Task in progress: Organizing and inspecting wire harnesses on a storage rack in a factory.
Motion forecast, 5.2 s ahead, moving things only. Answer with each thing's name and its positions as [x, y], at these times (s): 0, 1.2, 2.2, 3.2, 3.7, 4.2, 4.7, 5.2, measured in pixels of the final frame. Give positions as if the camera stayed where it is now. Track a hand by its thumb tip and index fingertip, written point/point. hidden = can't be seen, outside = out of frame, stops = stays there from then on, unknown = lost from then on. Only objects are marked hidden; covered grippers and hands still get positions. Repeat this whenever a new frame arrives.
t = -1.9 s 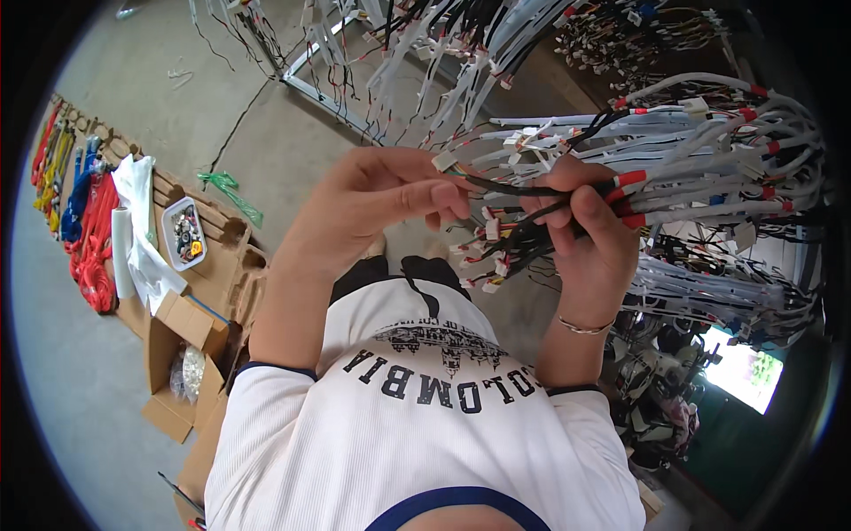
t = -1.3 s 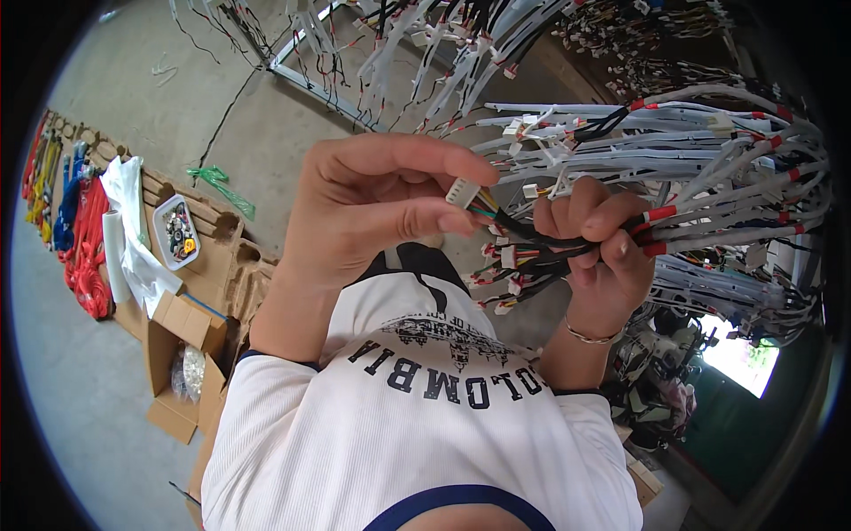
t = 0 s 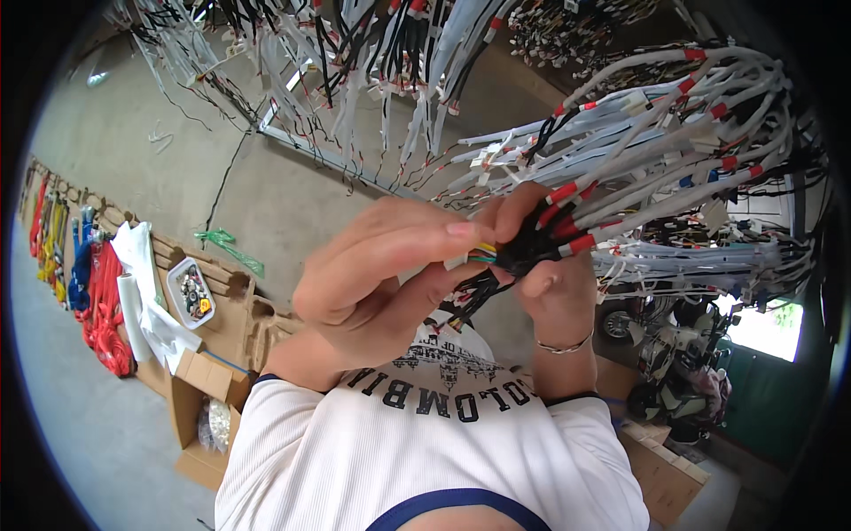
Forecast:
bundle of black and white wire harnesses with red tape: [568, 222] [571, 230] [550, 215] [561, 220] [557, 184] [553, 202] [559, 213] [567, 229]
left hand: [464, 270]/[458, 227] [461, 270]/[470, 220] [419, 298]/[432, 282] [422, 296]/[440, 252] [383, 211]/[387, 182] [444, 236]/[465, 207] [467, 232]/[479, 195] [476, 263]/[473, 221]
right hand: [514, 291]/[510, 231] [508, 282]/[523, 244] [500, 224]/[515, 221] [533, 223]/[541, 219] [513, 194]/[520, 170] [484, 214]/[454, 171] [487, 223]/[481, 205] [488, 244]/[490, 234]

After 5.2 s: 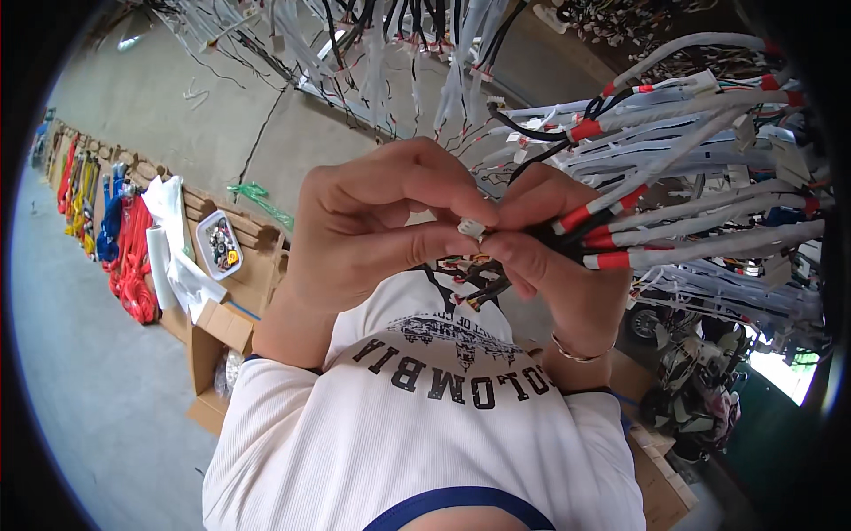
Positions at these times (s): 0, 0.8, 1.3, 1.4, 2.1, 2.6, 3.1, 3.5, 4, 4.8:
bundle of black and white wire harnesses with red tape: [596, 236] [600, 226] [604, 218] [604, 204] [580, 202] [578, 205] [553, 195] [556, 193] [561, 198] [549, 199]
left hand: [472, 264]/[476, 211] [430, 188]/[438, 155] [432, 162]/[446, 147] [458, 222]/[474, 190] [440, 237]/[450, 206] [386, 245]/[404, 204] [409, 253]/[384, 187] [413, 257]/[385, 203] [398, 258]/[387, 177] [406, 266]/[391, 224]
right hand: [494, 240]/[498, 228] [516, 224]/[508, 196] [550, 202]/[533, 184] [548, 186]/[533, 167] [467, 212]/[459, 193] [474, 204]/[462, 185] [448, 236]/[471, 198] [436, 239]/[471, 202] [439, 230]/[466, 199] [445, 233]/[486, 189]

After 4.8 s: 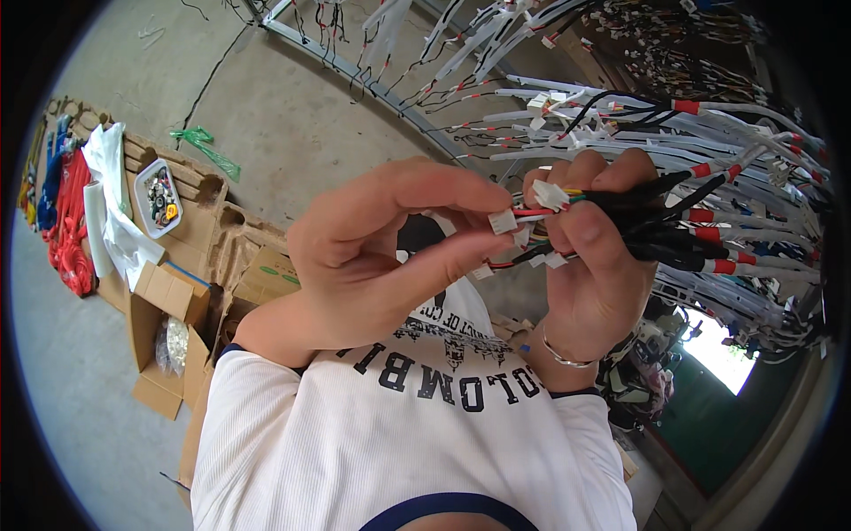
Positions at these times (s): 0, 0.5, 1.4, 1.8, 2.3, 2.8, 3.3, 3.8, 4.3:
bundle of black and white wire harnesses with red tape: [701, 223] [697, 217] [697, 214] [698, 211] [664, 221] [601, 174] [591, 163] [607, 174] [588, 181]
left hand: [485, 248]/[487, 193] [474, 245]/[485, 196] [456, 228]/[482, 192] [455, 167]/[456, 129] [438, 34]/[440, 19] [571, 144]/[583, 122] [602, 107]/[608, 91] [597, 120]/[600, 103] [468, 178]/[476, 149]
right hand: [562, 218]/[605, 177] [568, 209]/[601, 177] [552, 205]/[596, 174] [581, 206]/[594, 150] [590, 188]/[575, 191] [536, 163]/[517, 147] [529, 163]/[509, 146] [538, 187]/[529, 184] [519, 192]/[524, 168]

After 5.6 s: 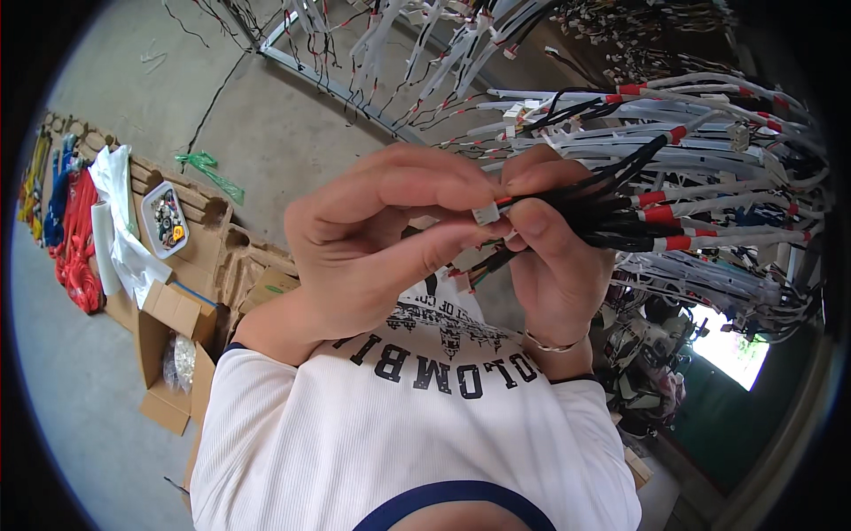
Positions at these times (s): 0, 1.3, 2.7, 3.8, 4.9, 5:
bundle of black and white wire harnesses with red tape: [654, 210] [526, 177] [668, 301] [610, 219] [518, 133] [511, 130]
left hand: [465, 239]/[474, 197] [443, 231]/[437, 212] [528, 312]/[538, 302] [455, 194]/[455, 168] [420, 183]/[423, 152] [416, 184]/[418, 155]
right hand: [522, 221]/[521, 188] [504, 249]/[500, 232] [584, 305]/[573, 279] [560, 218]/[536, 172] [522, 202]/[489, 171] [507, 200]/[480, 171]

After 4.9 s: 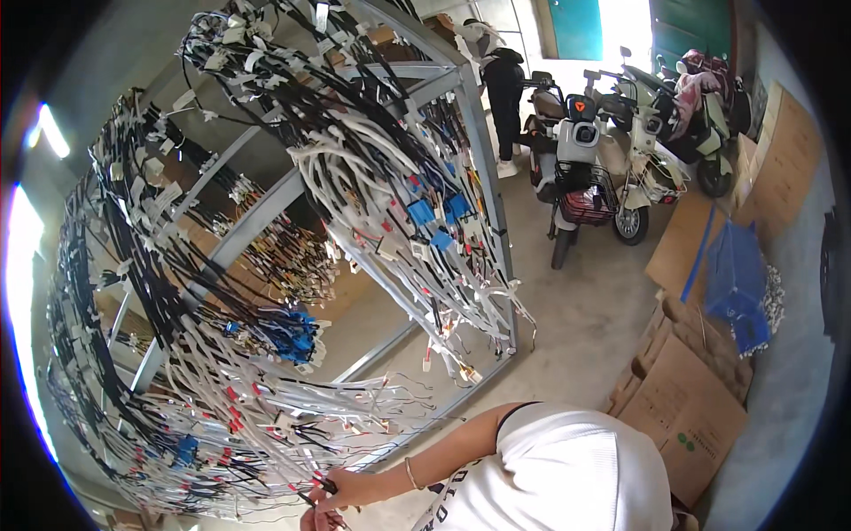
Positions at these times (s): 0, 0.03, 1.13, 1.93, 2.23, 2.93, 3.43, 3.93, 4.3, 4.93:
bundle of black and white wire harnesses with red tape: [316, 477] [316, 478] [307, 478] [291, 513] [294, 519] [338, 485] [317, 474] [291, 508] stops
left hand: [331, 519]/[324, 510] [332, 520]/[326, 511] outside outside outside outside outside/[320, 526] outside stops
right hand: [318, 508]/[319, 503] [319, 510]/[321, 505] [331, 523]/[327, 517] outside outside outside/[343, 528] [337, 523]/[335, 517] outside/[319, 516] stops

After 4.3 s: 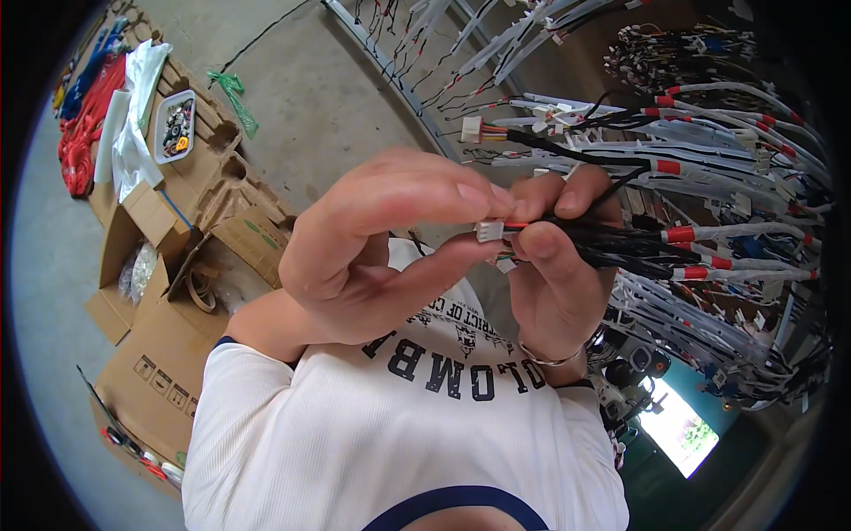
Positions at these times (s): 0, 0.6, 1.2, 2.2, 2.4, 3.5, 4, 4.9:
bundle of black and white wire harnesses with red tape: [679, 243] [675, 232] [676, 253] [684, 264] [688, 222] [724, 234] [718, 233] [722, 225]
left hand: [474, 249]/[470, 198] [459, 218]/[442, 161] [516, 230]/[542, 202] [531, 115]/[553, 97] [525, 170]/[551, 120] [527, 220]/[552, 162] [522, 218]/[545, 170] [544, 151]/[557, 112]
right hand: [529, 242]/[573, 202] [525, 220]/[548, 172] [570, 270]/[572, 115] [611, 232]/[614, 220] [570, 187]/[592, 140] [567, 211]/[610, 202] [557, 212]/[604, 204] [574, 192]/[606, 180]

